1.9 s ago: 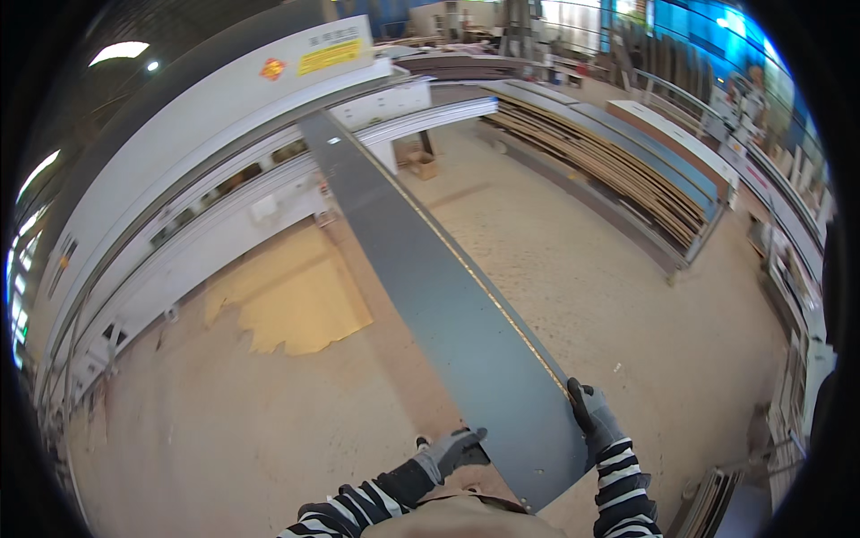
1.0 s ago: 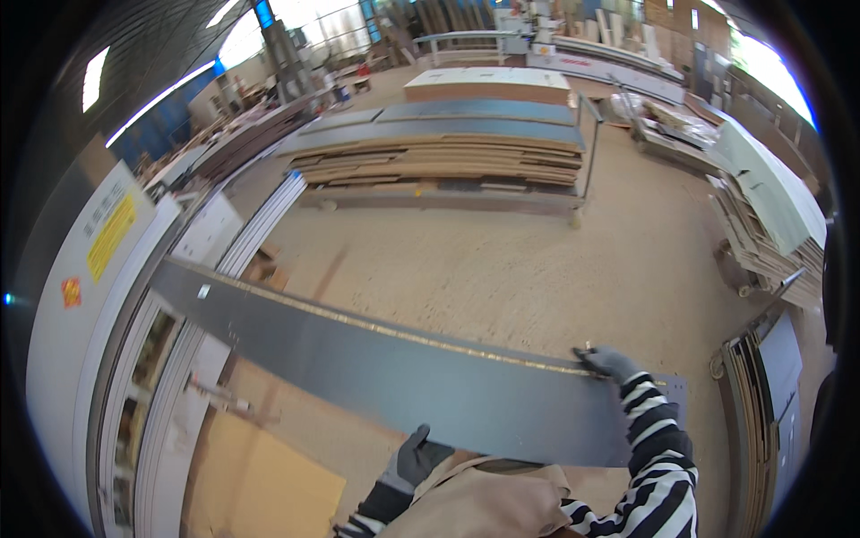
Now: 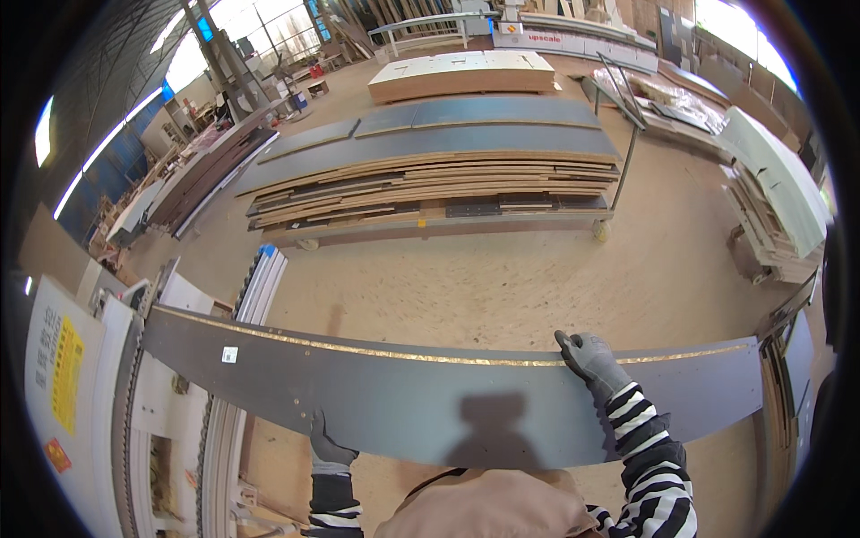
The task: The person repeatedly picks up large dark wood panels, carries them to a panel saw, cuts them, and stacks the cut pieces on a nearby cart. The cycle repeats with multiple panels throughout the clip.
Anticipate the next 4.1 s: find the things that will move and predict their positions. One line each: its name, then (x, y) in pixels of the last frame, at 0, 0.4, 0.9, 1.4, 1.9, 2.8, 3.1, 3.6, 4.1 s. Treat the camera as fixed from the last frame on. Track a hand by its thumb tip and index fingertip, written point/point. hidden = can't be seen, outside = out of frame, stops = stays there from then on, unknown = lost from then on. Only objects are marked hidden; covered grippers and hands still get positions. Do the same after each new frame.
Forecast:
long narrow dark grooved panel: (443, 403) (447, 327) (408, 212) (421, 152) (419, 134) (478, 163) (477, 190) (445, 162) (442, 186)
left hand: (317, 409)/(334, 396) (321, 342)/(339, 336) (339, 226)/(352, 223) (385, 160)/(392, 160) (377, 144)/(383, 144) (382, 176)/(379, 191) (385, 173)/(381, 181) (415, 171)/(413, 179) (439, 211)/(447, 217)
right hand: (560, 335)/(571, 355) (549, 265)/(561, 285) (536, 171)/(545, 189) (533, 121)/(546, 133) (503, 110)/(510, 119) (546, 165)/(566, 164) unknown

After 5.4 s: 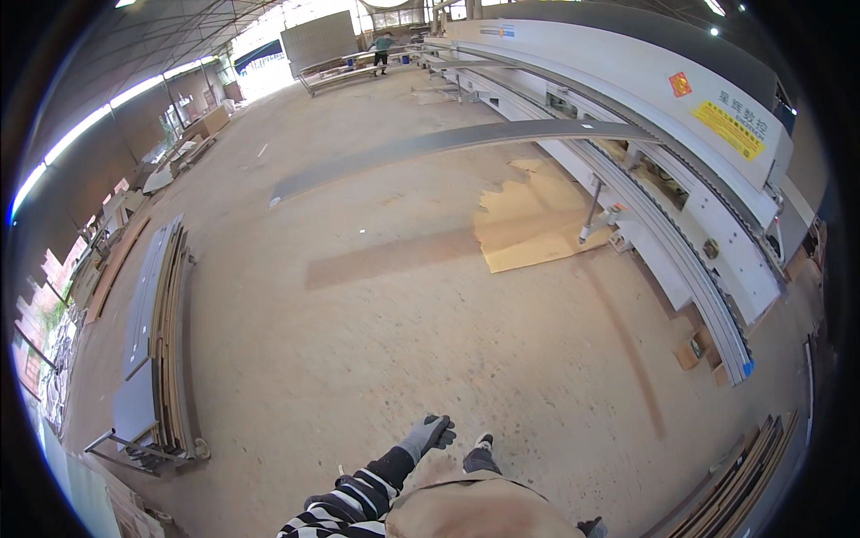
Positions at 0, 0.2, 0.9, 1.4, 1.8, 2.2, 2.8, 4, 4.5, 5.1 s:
long dark grooved panel with round sticker: (450, 140) (450, 140) (450, 140) (394, 233) (397, 276) (441, 334) (449, 381) (570, 437) outside hidden
left hand: (446, 416)/(451, 425) (410, 372)/(416, 382) (279, 271)/(278, 269) (284, 271)/(277, 256) (292, 292)/(295, 296) (290, 330)/(290, 337) (276, 383)/(283, 395) (622, 381)/(622, 403) (686, 506)/(677, 520) unknown
right hand: (603, 511)/(588, 516) (593, 478)/(580, 485) (432, 300)/(428, 307) (386, 324)/(386, 329) (357, 361)/(363, 368) (367, 383)/(383, 380) (371, 465)/(363, 474) outside/(369, 535) outside unknown

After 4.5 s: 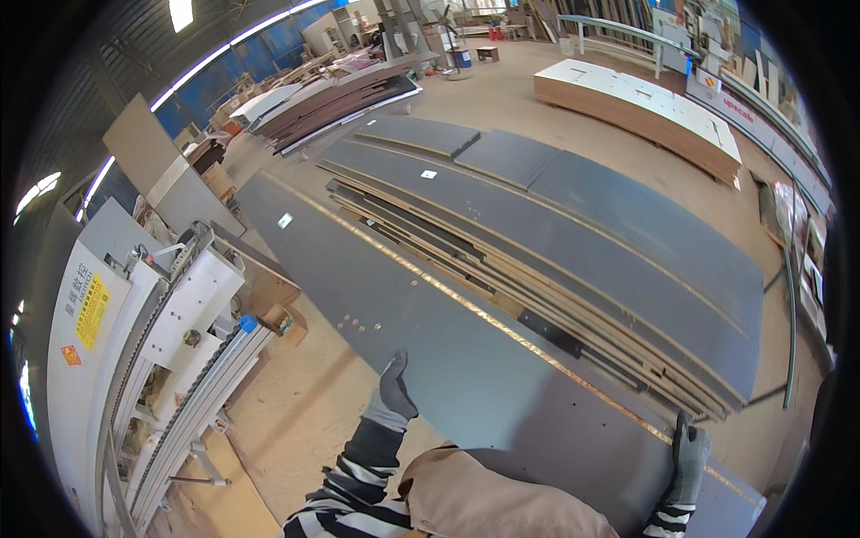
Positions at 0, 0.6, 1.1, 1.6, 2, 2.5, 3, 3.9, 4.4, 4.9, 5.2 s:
long dark grooved panel with round sticker: (477, 377) (555, 188) (623, 234) (632, 222) (579, 189) (524, 185) (387, 179) stops
wide dark wood panel: hidden hidden hidden hidden hidden hidden hidden hidden (154, 430) (166, 392) (180, 375)
left hand: (403, 351)/(425, 340) (508, 211)/(521, 211) (508, 215)/(507, 216) (526, 218)/(530, 232) (521, 275)/(526, 290) (477, 303)/(483, 314) (329, 370)/(342, 370) (227, 469)/(238, 481) (206, 488)/(221, 487) (224, 455)/(245, 459) (190, 453)/(206, 463)
right hand: (684, 421)/(686, 440) (717, 308)/(723, 330) (693, 252)/(698, 267) (675, 227)/(681, 235) (676, 253)/(684, 240) (647, 249)/(646, 250) (419, 254)/(419, 265) (294, 306)/(304, 316) (290, 348)/(301, 359) (278, 372)/(282, 384) (259, 363)/(264, 374)

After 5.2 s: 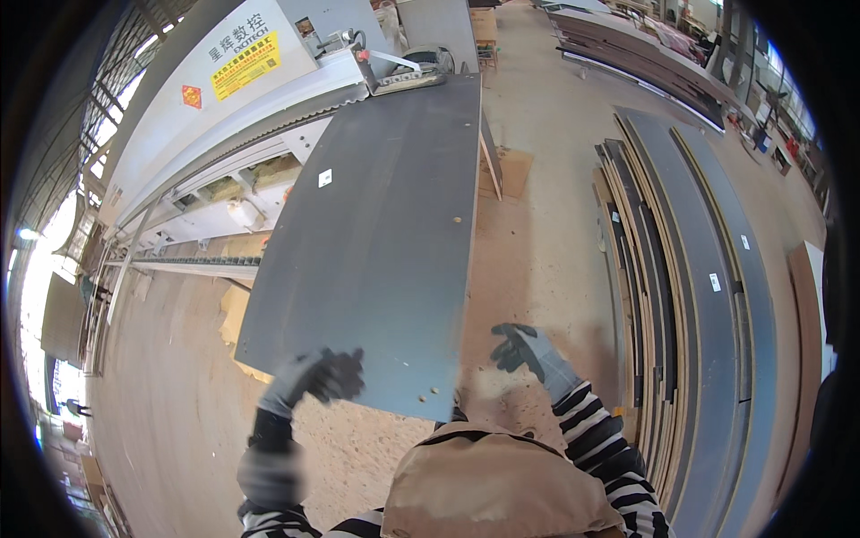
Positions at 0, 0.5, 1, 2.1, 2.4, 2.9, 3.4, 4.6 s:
wide dark wood panel: (383, 235) (417, 216) (560, 169) (566, 129) (576, 139) (555, 99) (523, 68) (476, 81)
left hand: (320, 352)/(332, 370) (339, 228)/(341, 236) (454, 179)/(455, 188) (515, 178)/(510, 193) (520, 198)/(515, 213) (520, 162)/(524, 176) (497, 135)/(503, 133) (486, 111)/(489, 111)
right hand: (511, 324)/(498, 331) (559, 284)/(549, 289) (676, 271)/(666, 286) (630, 114)/(639, 128) (618, 108)/(628, 121) (574, 58)/(579, 68) (537, 33)/(540, 38) (473, 49)/(472, 55)

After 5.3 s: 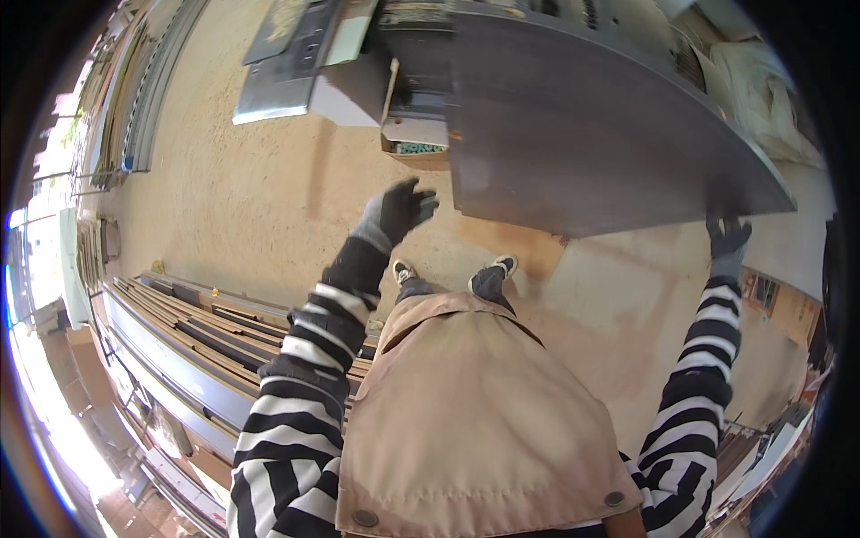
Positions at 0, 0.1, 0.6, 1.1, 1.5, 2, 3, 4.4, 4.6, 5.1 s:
wide dark wood panel: (585, 141) (554, 63) stops
medium-length dark wood panel: hidden hidden outside outside outside (248, 31) (206, 95) (152, 220) (152, 246) (189, 268)
left hand: (409, 190)/(424, 179) (376, 225)/(390, 214) (232, 300)/(238, 290) (145, 272)/(149, 263) (140, 294)/(143, 288) (96, 130)/(104, 124) (138, 79)/(139, 84) (113, 165)/(117, 179) (118, 204)/(121, 214) (142, 230)/(147, 229)
right hand: (747, 221)/(730, 207) (723, 242)/(709, 232) (309, 220)/(313, 213) (110, 164)/(119, 176) (106, 129)/(115, 127) (122, 105)/(128, 102) (115, 143)/(123, 146) (88, 245)/(93, 241) (92, 268)/(95, 262) (117, 290)/(118, 294)

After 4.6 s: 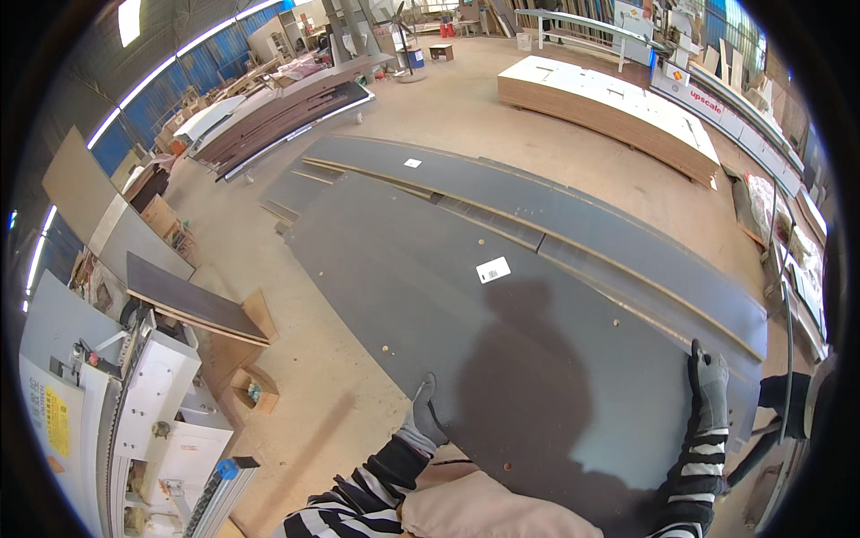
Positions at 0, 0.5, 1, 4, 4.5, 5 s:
medium-length dark wood panel: (497, 336) (508, 319) (519, 351) hidden hidden hidden
left hand: (431, 374)/(465, 372) (498, 363)/(516, 374) (450, 319)/(461, 324) unknown
right hand: (696, 344)/(704, 364) (684, 320)/(691, 316) (670, 440)/(667, 462) outside unknown

